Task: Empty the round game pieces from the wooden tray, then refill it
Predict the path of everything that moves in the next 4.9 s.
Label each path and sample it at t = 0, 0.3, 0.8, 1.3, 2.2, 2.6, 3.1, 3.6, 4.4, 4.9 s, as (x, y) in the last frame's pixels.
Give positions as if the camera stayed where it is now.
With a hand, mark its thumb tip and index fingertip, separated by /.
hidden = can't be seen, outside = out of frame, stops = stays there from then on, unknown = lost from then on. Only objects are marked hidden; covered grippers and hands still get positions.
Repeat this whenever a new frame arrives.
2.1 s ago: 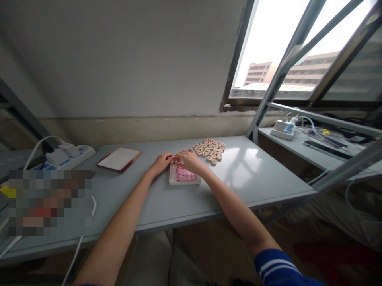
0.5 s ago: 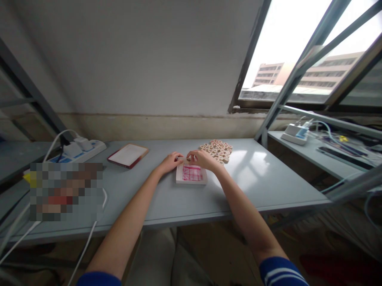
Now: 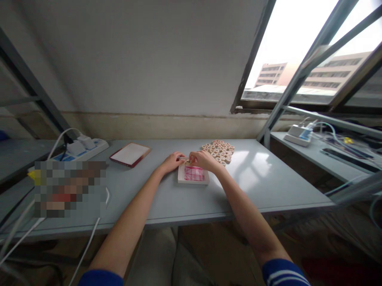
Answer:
round wooden game piece: hidden hidden (208, 155) (190, 159) stops
round wooden game piece: hidden hidden hidden hidden hidden (207, 156) (199, 156) (196, 158) stops
left hand: (184, 161)/(185, 158) (184, 160)/(185, 159) (182, 159)/(181, 159) (177, 157)/(178, 156) (174, 155)/(177, 155) (172, 156)/(178, 156) (171, 158)/(178, 157) (174, 155)/(177, 154) (171, 156)/(177, 154) (173, 153)/(173, 150)
right hand: (191, 162)/(191, 160) (211, 153)/(213, 152) (209, 157)/(210, 154) (193, 161)/(190, 158) (211, 154)/(211, 151) (207, 156)/(207, 154) (198, 160)/(198, 156) (196, 161)/(196, 157) (207, 153)/(205, 147) (206, 152)/(205, 153)

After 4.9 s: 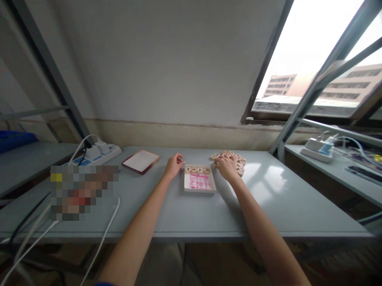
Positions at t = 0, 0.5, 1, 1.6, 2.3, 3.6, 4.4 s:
round wooden game piece: (216, 164) (193, 170) (193, 173) (189, 173) stops
left hand: (183, 162)/(183, 159) (182, 165)/(183, 162) (182, 164)/(185, 162) (186, 161)/(187, 160) (185, 167)/(190, 165) stops
right hand: (217, 163)/(215, 163) (192, 176)/(191, 171) (192, 172)/(194, 170) (215, 164)/(213, 159) (213, 163)/(211, 156) (198, 177)/(193, 169) (218, 162)/(217, 156)

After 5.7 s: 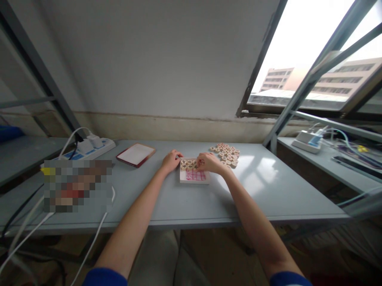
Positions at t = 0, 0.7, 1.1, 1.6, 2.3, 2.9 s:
round wooden game piece: hidden hidden (210, 153) (202, 164) stops
right hand: (197, 170)/(199, 166) (209, 154)/(211, 146) (212, 155)/(208, 152) (200, 168)/(201, 164) (204, 166)/(203, 165) (216, 156)/(217, 149)

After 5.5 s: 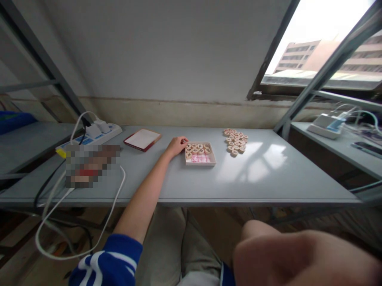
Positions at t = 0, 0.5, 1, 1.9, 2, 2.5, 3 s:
round wooden game piece: (234, 153) (234, 153) (234, 153) (195, 155) stops

